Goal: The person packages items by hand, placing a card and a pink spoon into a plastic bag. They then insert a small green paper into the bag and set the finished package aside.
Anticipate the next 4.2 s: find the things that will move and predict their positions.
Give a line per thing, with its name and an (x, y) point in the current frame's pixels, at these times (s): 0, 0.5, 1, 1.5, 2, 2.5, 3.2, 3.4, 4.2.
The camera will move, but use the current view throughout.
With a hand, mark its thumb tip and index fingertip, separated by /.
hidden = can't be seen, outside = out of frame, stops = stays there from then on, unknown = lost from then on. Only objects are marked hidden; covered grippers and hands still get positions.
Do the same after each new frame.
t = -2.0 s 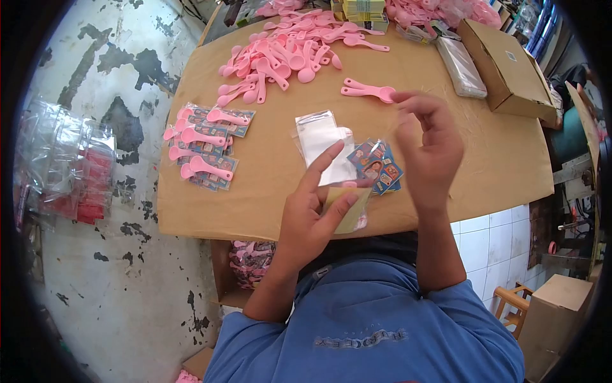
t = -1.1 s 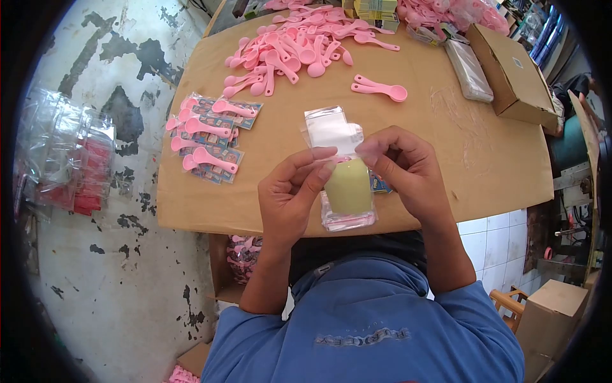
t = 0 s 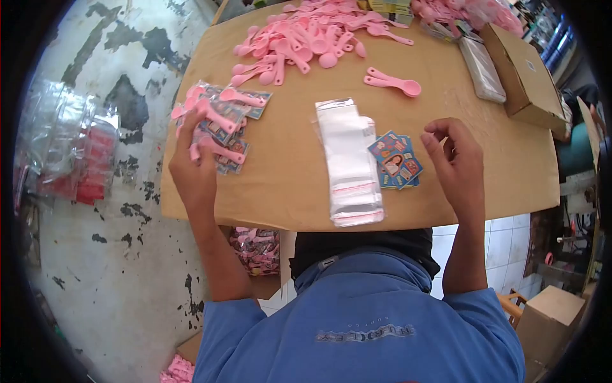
packaged pink spoon with card: (216, 117) (229, 122) stops
clear plastic bag: (339, 144) (335, 143) (306, 142) (325, 141) (286, 151) (330, 147) (347, 153) (345, 159) (295, 162)
blue printed card with green back: (393, 157) (400, 147) (388, 136) (348, 141) (358, 148) (360, 169) (359, 158) (355, 164) (291, 158)
left hand: (203, 140)/(205, 114) (330, 158)/(319, 158) (305, 154)/(305, 146) (324, 167)/(324, 161) (280, 150)/(278, 136) (336, 153)/(334, 135) (377, 174)/(372, 144) (345, 151)/(327, 106) (262, 130)/(271, 113)
right hand: (425, 140)/(432, 135) (411, 155)/(424, 158) (402, 149)/(397, 147) (360, 148)/(361, 147) (370, 155)/(370, 152) (376, 179)/(374, 173) (386, 168)/(384, 159) (381, 172)/(381, 160) (396, 113)/(395, 98)

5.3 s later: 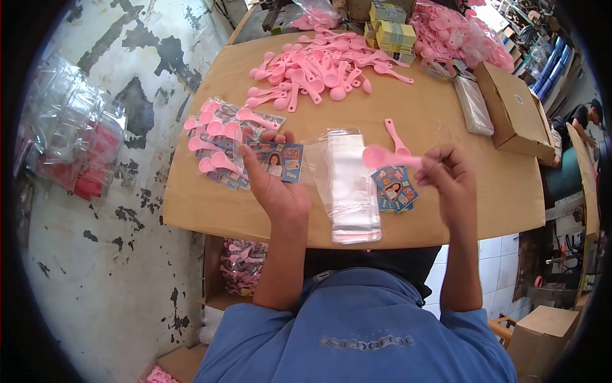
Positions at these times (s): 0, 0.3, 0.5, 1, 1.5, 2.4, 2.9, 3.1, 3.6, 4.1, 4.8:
clear plastic bag: (285, 163) (307, 166) (305, 166) (329, 169) (343, 177) (369, 188) (373, 196) (373, 198) (365, 198) (370, 195) (371, 192)
blue printed card with green back: (275, 162) (301, 161) (300, 164) (323, 166) (338, 176) (368, 195) (371, 203) (371, 205) (365, 201) (370, 196) (371, 193)
pink plastic spoon: (394, 159) (346, 184) (367, 175) (343, 177) (337, 164) (365, 224) (361, 231) hidden hidden hidden hidden
left hand: (239, 149)/(248, 130) (280, 149)/(291, 129) (274, 150)/(283, 129) (307, 149)/(316, 128) (335, 149)/(348, 132) (376, 183)/(376, 162) (383, 195)/(375, 148) (383, 198)/(378, 152) (375, 192)/(373, 164) (364, 184)/(365, 167) (370, 197)/(365, 169)
right hand: (430, 159)/(429, 159) (384, 184)/(384, 180) (403, 179)/(404, 176) (381, 197)/(382, 190) (377, 211)/(377, 187) (385, 188)/(389, 158) (400, 161)/(403, 145) (402, 161)/(404, 148) (467, 143)/(472, 142) (395, 176)/(392, 169) (393, 187)/(395, 166)

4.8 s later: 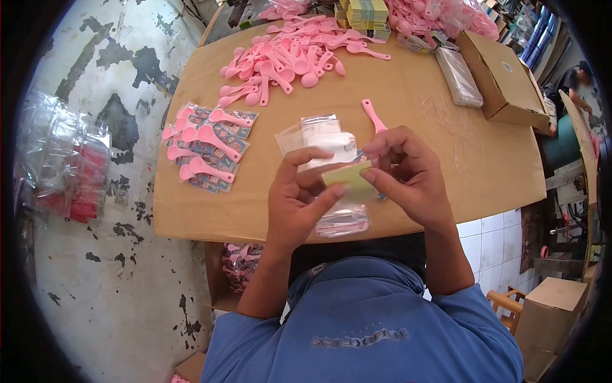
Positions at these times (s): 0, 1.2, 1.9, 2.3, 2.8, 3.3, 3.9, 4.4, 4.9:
clear plastic bag: (348, 182) (247, 122) stops
blue printed card with green back: (348, 183) (247, 124) stops
clear plastic bag: (292, 143) (286, 151) (294, 170) (316, 162) (331, 168) (333, 163) (314, 171) (306, 172) (288, 177)
blue printed card with green back: hidden (387, 144) (355, 173) (355, 167) (344, 172) (330, 162) (319, 177) (297, 169) (279, 171)
left hand: (343, 190)/(335, 159) (287, 167)/(280, 160) (291, 158)/(271, 138) (308, 155)/(288, 134) (318, 157)/(292, 132) (338, 168)/(304, 136) (310, 158)/(303, 122) (305, 154)/(289, 124) (262, 153)/(273, 132)
right hand: (368, 175)/(368, 152) (396, 149)/(400, 155) (373, 177)/(371, 174) (366, 178)/(365, 172) (368, 175)/(370, 166) (352, 170)/(349, 161) (341, 186)/(350, 188) (343, 196)/(341, 179) (374, 109)/(377, 99)

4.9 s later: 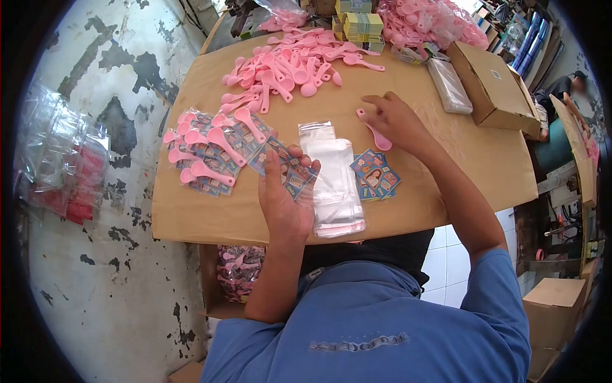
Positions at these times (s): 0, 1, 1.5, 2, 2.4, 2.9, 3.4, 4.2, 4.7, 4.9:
pink plastic spoon: (374, 130) (316, 174) (299, 160) (306, 159) (356, 165) (343, 173) (353, 182) (342, 172) (349, 167) (352, 170)
clear plastic bag: (292, 175) (282, 168) (315, 171) (315, 168) (354, 169) (342, 188) (348, 196) (342, 191) (351, 188) (354, 191)
blue printed card with green back: (284, 169) (270, 164) (304, 164) (311, 163) (356, 170) (342, 195) (347, 203) (342, 195) (351, 189) (354, 193)
left hand: (267, 153)/(276, 135) (245, 157)/(262, 139) (288, 153)/(302, 135) (294, 144)/(317, 132) (295, 149)/(317, 141) (344, 174)/(333, 139) (353, 188)/(340, 142) (344, 176)/(342, 158) (334, 173)/(336, 160) (331, 176)/(335, 165)
right hand: (369, 116)/(372, 107) (352, 178)/(353, 175) (334, 190)/(346, 160) (362, 169)/(350, 153) (353, 179)/(348, 155) (374, 151)/(381, 126) (362, 151)/(362, 139) (417, 145)/(412, 144) (370, 164)/(365, 160) (376, 169)/(370, 165)

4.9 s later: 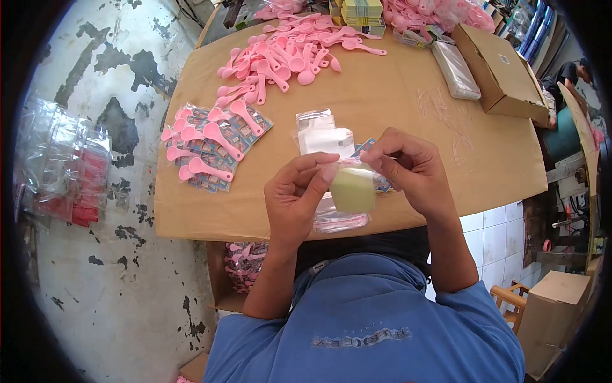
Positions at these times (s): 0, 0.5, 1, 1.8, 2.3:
pink plastic spoon: (350, 164) (346, 164) (350, 156) (272, 140) (268, 142)
clear plastic bag: (352, 188) (351, 193) (350, 179) (296, 160) (288, 163)
blue printed card with green back: (352, 190) (351, 194) (350, 180) (297, 162) (289, 164)
left hand: (327, 172)/(331, 160) (320, 180)/(316, 166) (341, 186)/(339, 158) (287, 170)/(272, 140) (280, 171)/(266, 144)
right hand: (375, 163)/(369, 159) (372, 169)/(370, 170) (372, 163)/(372, 136) (395, 150)/(389, 134) (394, 144)/(387, 139)

